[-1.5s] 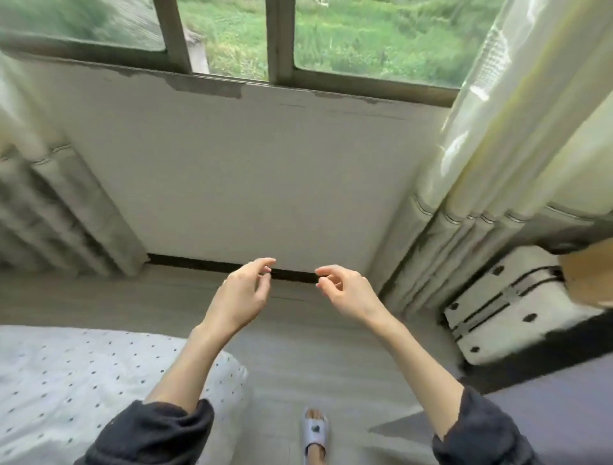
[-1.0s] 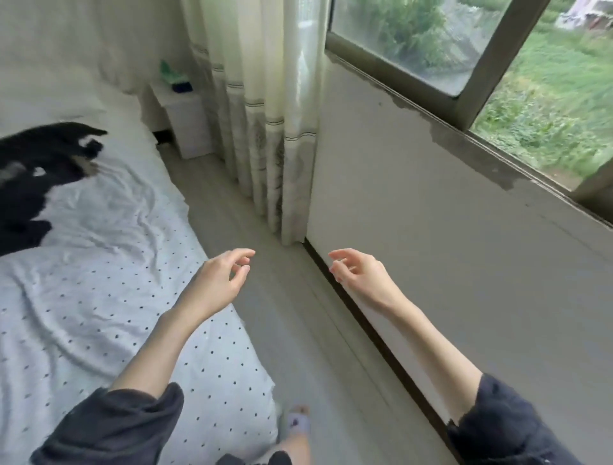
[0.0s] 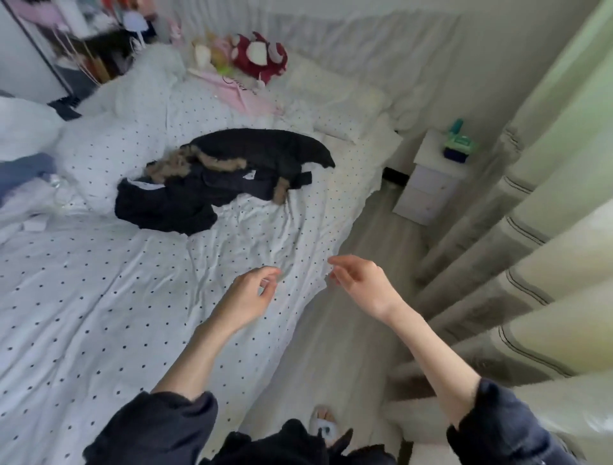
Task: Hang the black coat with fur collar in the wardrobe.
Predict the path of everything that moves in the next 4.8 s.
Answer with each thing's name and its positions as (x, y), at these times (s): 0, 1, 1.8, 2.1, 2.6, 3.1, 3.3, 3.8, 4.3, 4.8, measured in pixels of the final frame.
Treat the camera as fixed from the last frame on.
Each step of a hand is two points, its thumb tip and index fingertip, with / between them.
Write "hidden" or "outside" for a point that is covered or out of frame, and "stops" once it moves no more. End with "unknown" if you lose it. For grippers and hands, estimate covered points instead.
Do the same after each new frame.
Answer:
black coat with fur collar: (220, 177) (220, 177) (228, 173) (216, 162) (185, 164) (97, 380) outside hidden hidden hidden
left hand: (274, 281)/(282, 271) (228, 174)/(220, 167) (216, 177)/(217, 178) (175, 150)/(178, 146) (89, 183)/(87, 173) unknown
right hand: (337, 269)/(325, 262) (242, 159)/(239, 156) (234, 156)/(221, 147) (194, 154)/(181, 151) (116, 133)/(104, 133) outside unknown

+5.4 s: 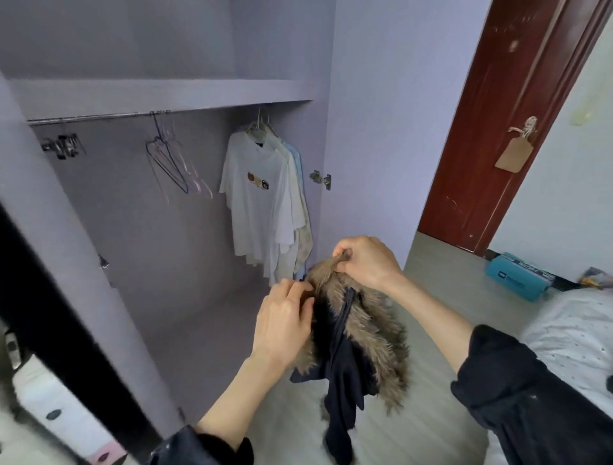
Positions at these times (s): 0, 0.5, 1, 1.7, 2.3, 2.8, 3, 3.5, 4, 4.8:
black coat with fur collar: (350, 345) (317, 255) (302, 235) (269, 231) (293, 212) (305, 216) (303, 219) (282, 204) (256, 222) (207, 213)
left hand: (308, 298)/(308, 287) (318, 240)/(297, 236) (271, 187)/(273, 191) (228, 191)/(224, 197) (261, 194)/(254, 183) (274, 171)/(279, 170) (283, 161)/(288, 161) (255, 200)/(254, 198) (204, 195)/(203, 194) (173, 189)/(177, 182)
right hand: (334, 264)/(330, 258) (306, 195)/(302, 190) (293, 176)/(289, 175) (281, 179)/(275, 181) (273, 154)/(271, 156) (306, 175)/(307, 172) (286, 183)/(286, 181) (276, 148)/(266, 147) (261, 178)/(250, 173) (187, 162)/(184, 166)

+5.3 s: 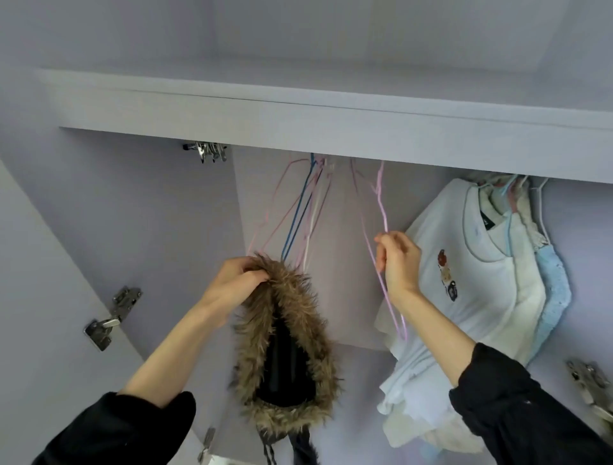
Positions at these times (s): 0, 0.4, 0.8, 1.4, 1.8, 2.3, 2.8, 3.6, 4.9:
black coat with fur collar: (285, 355) (313, 390) (282, 389) (283, 383) (300, 394) (301, 384) (269, 344) (296, 331) (306, 342)
pink wire hanger: (381, 244) (405, 344) (389, 340) (345, 354) (351, 346) (336, 303) (283, 263) (284, 260) (313, 275)
left hand: (266, 275)/(278, 273) (277, 309)/(287, 308) (249, 324)/(254, 320) (298, 303)/(293, 308) (316, 332)/(305, 323) (298, 303)/(303, 289) (233, 265)/(246, 249) (220, 262)/(235, 232) (253, 283)/(267, 255)
right hand: (378, 238)/(376, 243) (383, 284)/(394, 314) (394, 303)/(385, 320) (328, 315)/(351, 339) (344, 307)/(360, 336) (357, 356)/(357, 359) (337, 308)/(342, 304) (396, 296)/(394, 296) (387, 280)/(386, 258)

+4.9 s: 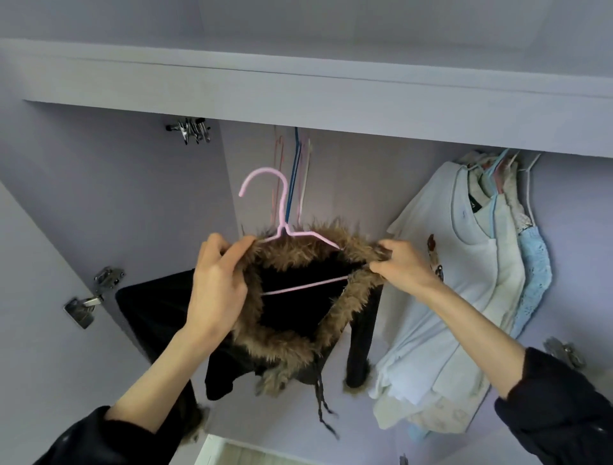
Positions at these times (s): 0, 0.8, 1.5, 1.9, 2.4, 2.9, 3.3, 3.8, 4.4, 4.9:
black coat with fur collar: (283, 321) (302, 319) (316, 333) (343, 362) (434, 401) (439, 301) (444, 264) (464, 279) (479, 353) hidden
pink wire hanger: (287, 254) (308, 261) (342, 265) (355, 306) (430, 306) (476, 207) (490, 186) (504, 186) (536, 233) hidden
left hand: (229, 262)/(243, 234) (239, 230)/(247, 228) (256, 243)/(263, 242) (295, 293)/(299, 287) (340, 255)/(352, 245) (348, 178)/(412, 118) (346, 179)/(418, 115) (350, 186)/(407, 122) (178, 454)/(193, 382) unknown
right hand: (367, 262)/(369, 240) (323, 245)/(305, 237) (358, 242)/(349, 251) (365, 286)/(360, 293) (423, 297)/(410, 286) (462, 212)/(455, 194) (479, 172)/(474, 161) (500, 198)/(494, 189) (277, 375)/(262, 349) unknown

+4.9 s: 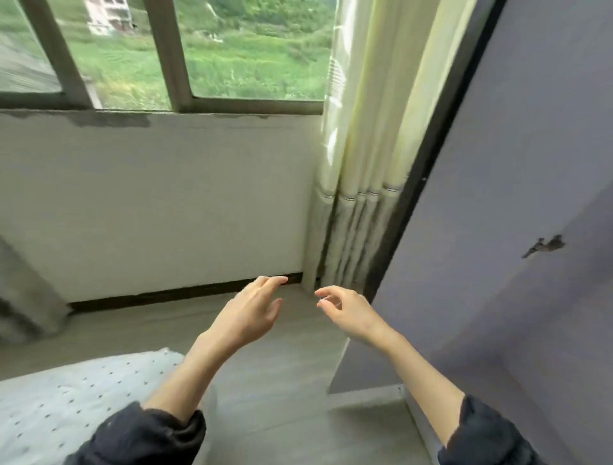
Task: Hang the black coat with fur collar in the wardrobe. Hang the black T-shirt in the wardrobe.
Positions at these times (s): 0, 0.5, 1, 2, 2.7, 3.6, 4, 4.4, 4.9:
left hand: (281, 294)/(287, 270) (138, 238)/(132, 224) outside outside outside outside outside unknown
right hand: (319, 301)/(313, 294) (180, 213)/(172, 214) (27, 203)/(16, 210) outside outside outside unknown

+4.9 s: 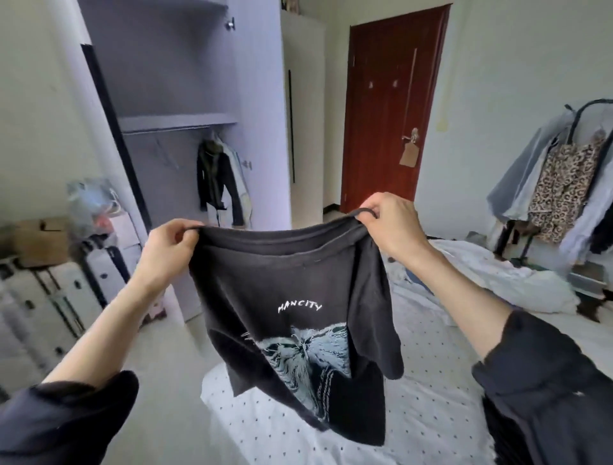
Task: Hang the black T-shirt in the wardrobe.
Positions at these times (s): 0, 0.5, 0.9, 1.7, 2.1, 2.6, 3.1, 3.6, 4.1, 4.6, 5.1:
black T-shirt with butterfly print: (302, 321) (120, 309) (119, 251) (178, 207) (206, 207) (219, 192) (196, 180) (186, 178) (175, 173) (182, 175) (187, 179)
white wire hanger: hidden hidden hidden hidden (171, 155) (171, 155) (171, 155) (171, 155) (170, 157) (182, 153) (199, 169)
left hand: (189, 228)/(207, 225) (136, 234)/(133, 244) (101, 197)/(98, 201) (165, 165)/(164, 169) (180, 160)/(180, 161) (189, 181)/(192, 181) (169, 167)/(168, 170) (160, 166)/(159, 165) (156, 163)/(158, 161) (159, 166)/(160, 164) (169, 171)/(170, 170)
right hand: (362, 211)/(357, 212) (136, 212)/(131, 211) (160, 207)/(161, 206) (196, 183)/(197, 186) (242, 186)/(245, 186) (237, 172)/(234, 171) (213, 163)/(216, 163) (194, 172)/(196, 175) (168, 154)/(167, 158) (178, 147)/(177, 150) (193, 162)/(194, 165)

